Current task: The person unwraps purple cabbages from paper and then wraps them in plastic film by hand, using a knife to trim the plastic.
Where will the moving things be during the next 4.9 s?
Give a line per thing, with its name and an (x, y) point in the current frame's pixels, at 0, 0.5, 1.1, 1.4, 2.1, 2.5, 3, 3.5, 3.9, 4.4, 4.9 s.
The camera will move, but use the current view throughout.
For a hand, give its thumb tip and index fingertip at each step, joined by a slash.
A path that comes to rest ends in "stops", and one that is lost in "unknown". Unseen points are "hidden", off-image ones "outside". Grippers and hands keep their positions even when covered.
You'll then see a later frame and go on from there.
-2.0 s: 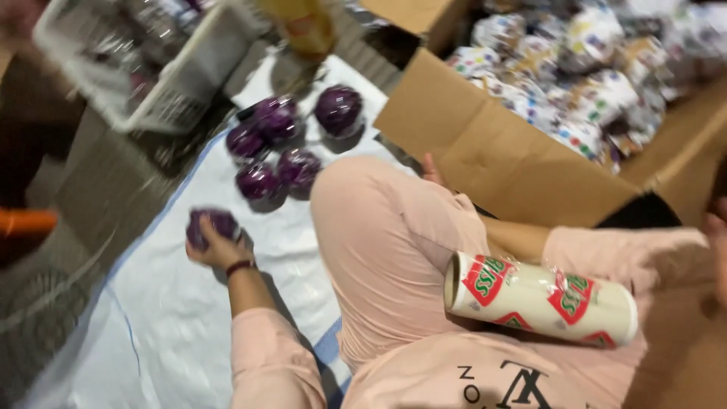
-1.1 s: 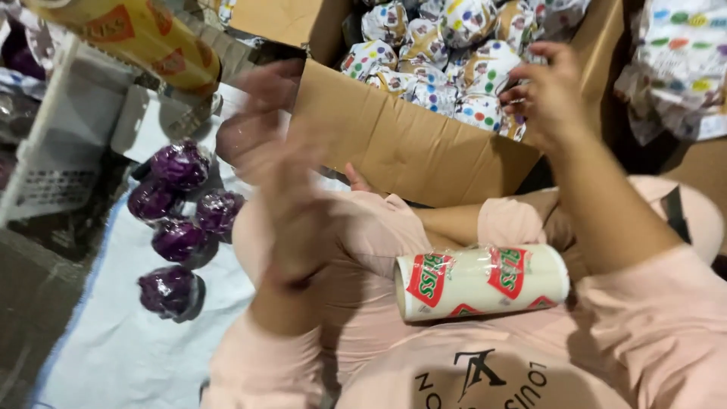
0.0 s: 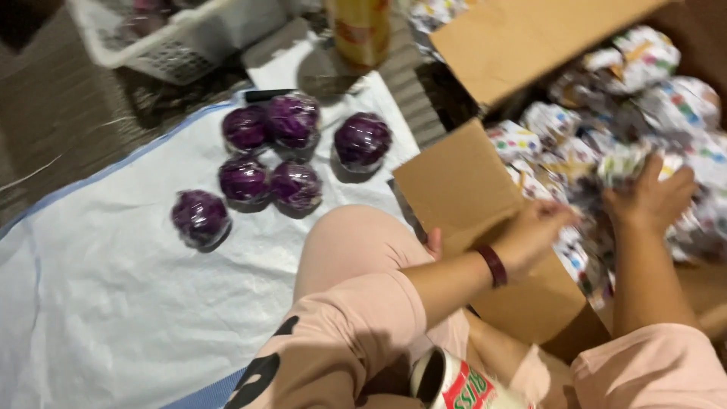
white wrapping paper with colored dots: (636, 168) outside (688, 216) (685, 221) (667, 203) (681, 214) outside outside outside outside outside
left hand: (578, 215)/(569, 213) (673, 226)/(644, 224) (655, 225)/(641, 202) (623, 186)/(635, 191) (625, 179)/(638, 174) (632, 210)/(649, 192) (629, 209)/(664, 223) (615, 201)/(667, 192) (599, 165)/(682, 199) (594, 185)/(623, 188) (599, 186)/(628, 198)
right hand: (611, 191)/(657, 162) outside (695, 251)/outside outside outside (718, 269)/(713, 260) outside outside outside (699, 280)/outside (633, 339)/(633, 302)

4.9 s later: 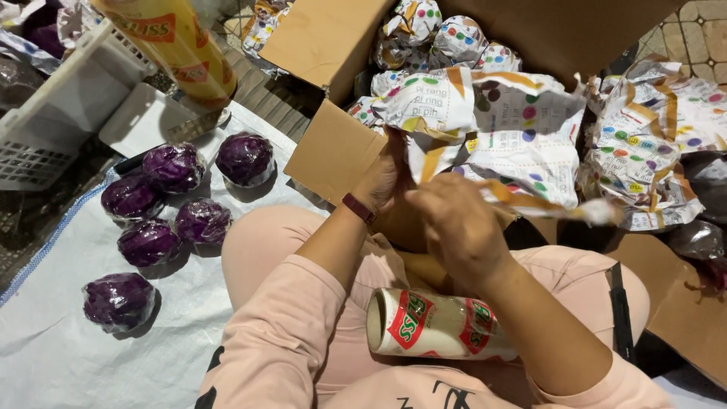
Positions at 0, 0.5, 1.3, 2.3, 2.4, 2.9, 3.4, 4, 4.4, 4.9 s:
purple cabbage with a white stem: hidden hidden (458, 136) (622, 160) (633, 168) (591, 203) (563, 206) (466, 200) (455, 214) (423, 256)
white wrapping paper with colored dots: (483, 134) (473, 133) (484, 127) (416, 100) (363, 31) hidden hidden hidden hidden hidden
white Bliss plastic film roll: (443, 325) (443, 325) (443, 325) (443, 325) (443, 325) (443, 325) (426, 260) (435, 259) (444, 259) (415, 269)
left hand: (393, 126)/(423, 126) (387, 125)/(420, 146) (418, 162)/(432, 140) (351, 96)/(382, 104) (318, 38)/(349, 39) (461, 232)/(445, 213) (451, 233)/(438, 236) (481, 262)/(487, 260) (504, 260)/(505, 253) (442, 209)/(436, 206)
right hand: (419, 214)/(409, 189) (494, 169)/(477, 133) (478, 162)/(461, 126) (689, 171)/(600, 127) (692, 187)/(617, 138) (608, 211)/(616, 180) (565, 227)/(569, 187) (480, 220)/(454, 180) (466, 241)/(439, 198) (465, 212)/(420, 221)

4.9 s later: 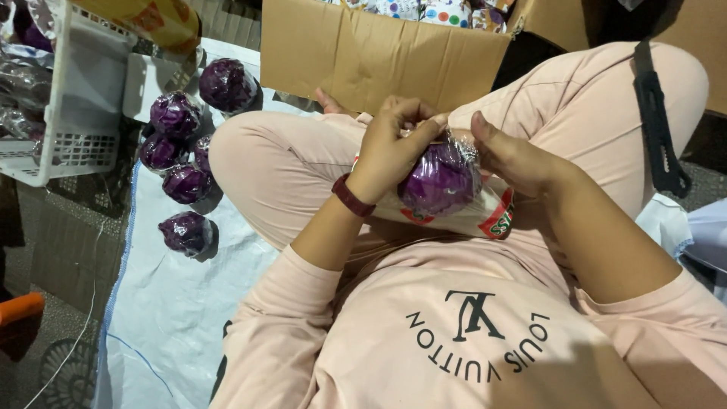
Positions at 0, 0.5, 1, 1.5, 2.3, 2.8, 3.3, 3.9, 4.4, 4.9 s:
purple cabbage with a white stem: (438, 180) (452, 181) (460, 191) (457, 194) (470, 208) (465, 213) (456, 203) (443, 140) (442, 155) (463, 145)
white Bliss plastic film roll: (434, 202) (434, 202) (434, 202) (434, 202) (434, 202) (434, 202) (434, 202) (448, 182) (397, 174) (397, 174)
left hand: (444, 119)/(439, 118) (451, 121)/(453, 122) (463, 132)/(457, 143) (434, 143)/(431, 147) (481, 236)/(485, 207) (459, 252)/(486, 199) (454, 236)/(470, 177) (439, 125)/(452, 107) (403, 89)/(454, 118) (431, 158)/(425, 160)
right hand: (474, 113)/(431, 140) (479, 133)/(471, 137) (533, 86)/(538, 100) (445, 141)/(441, 142) (450, 168)/(444, 163) (458, 173)/(451, 160) (464, 232)/(438, 169) (502, 195)/(503, 87) (436, 194)/(433, 116) (446, 192)/(466, 112)

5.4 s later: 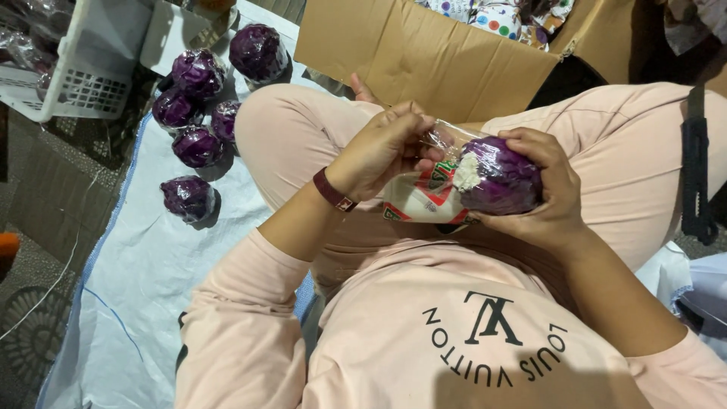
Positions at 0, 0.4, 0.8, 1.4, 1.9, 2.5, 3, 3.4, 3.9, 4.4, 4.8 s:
purple cabbage with a white stem: (498, 176) (501, 173) (487, 178) (483, 186) (494, 178) (523, 158) (510, 172) (506, 170) (489, 185) (476, 163) (460, 150)
black utility knife: (696, 165) (696, 165) (696, 165) (696, 165) (696, 165) (696, 165) (696, 165) (696, 165) (696, 165) (682, 162) (685, 183)
left hand: (433, 120)/(429, 128) (444, 108)/(447, 101) (431, 95)/(423, 82) (458, 129)/(474, 106) (489, 163)/(505, 139) (458, 138)/(456, 200) (454, 139)/(449, 156) (461, 147)/(453, 139) (481, 242)/(510, 124) (473, 188)/(477, 129) (462, 168)/(447, 124)
right hand: (469, 208)/(511, 142) (468, 205)/(512, 140) (457, 212)/(500, 147) (457, 217)/(496, 159) (459, 210)/(513, 149) (498, 202)/(538, 119) (516, 205)/(511, 133) (520, 186)/(484, 138) (490, 168)/(469, 150) (634, 169)/(675, 136) (661, 202)/(671, 175)

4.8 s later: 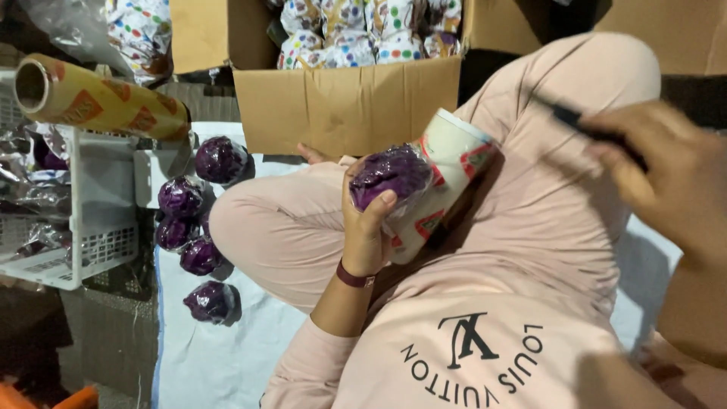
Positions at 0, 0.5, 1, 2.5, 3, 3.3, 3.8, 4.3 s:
purple cabbage with a white stem: (389, 180) (376, 179) (372, 181) (366, 185) (362, 186) (346, 178) (316, 171) (331, 161)
white Bliss plastic film roll: (437, 185) (437, 185) (437, 185) (437, 185) (437, 185) (437, 185) (401, 174) (405, 185)
black utility knife: (591, 128) (519, 198) (503, 187) (499, 154) (557, 84) (599, 119) (594, 135) (594, 135)
left hand: (392, 196)/(372, 161) (395, 195)/(347, 166) (391, 196)/(345, 171) (388, 204)/(336, 174) (372, 204)/(335, 170) (360, 199)/(314, 169) (312, 201)/(292, 159) (296, 204)/(309, 144)
right hand: (589, 149)/(584, 122) (520, 207)/(504, 209) (496, 196)/(487, 205) (480, 158)/(474, 177) (543, 104)/(547, 82) (579, 125)/(601, 98) (380, 177)/(369, 155) (424, 124)/(407, 112)

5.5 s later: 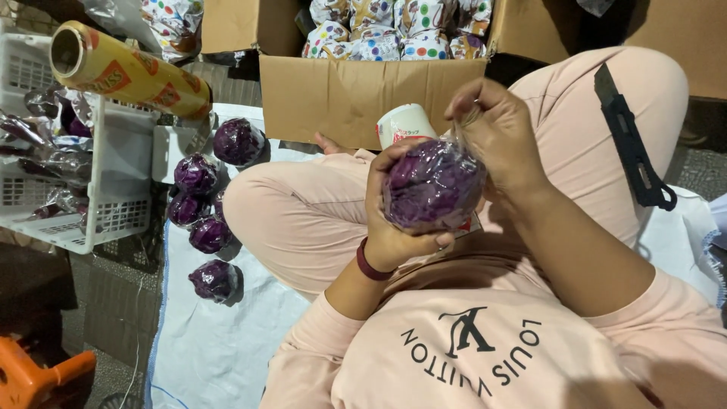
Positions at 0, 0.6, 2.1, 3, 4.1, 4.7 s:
purple cabbage with a white stem: (433, 186) (443, 198) (415, 185) (496, 130) (381, 143) (413, 140)
left hand: (450, 239)/(406, 150) (458, 240)/(422, 155) (430, 232)/(372, 145) (411, 87)/(415, 81) (372, 146)/(352, 116) (392, 131)/(388, 108)
right hand: (450, 101)/(453, 113) (426, 137)/(429, 123) (440, 135)/(449, 143) (545, 111)/(494, 90) (432, 138)/(445, 133) (450, 116)/(459, 124)

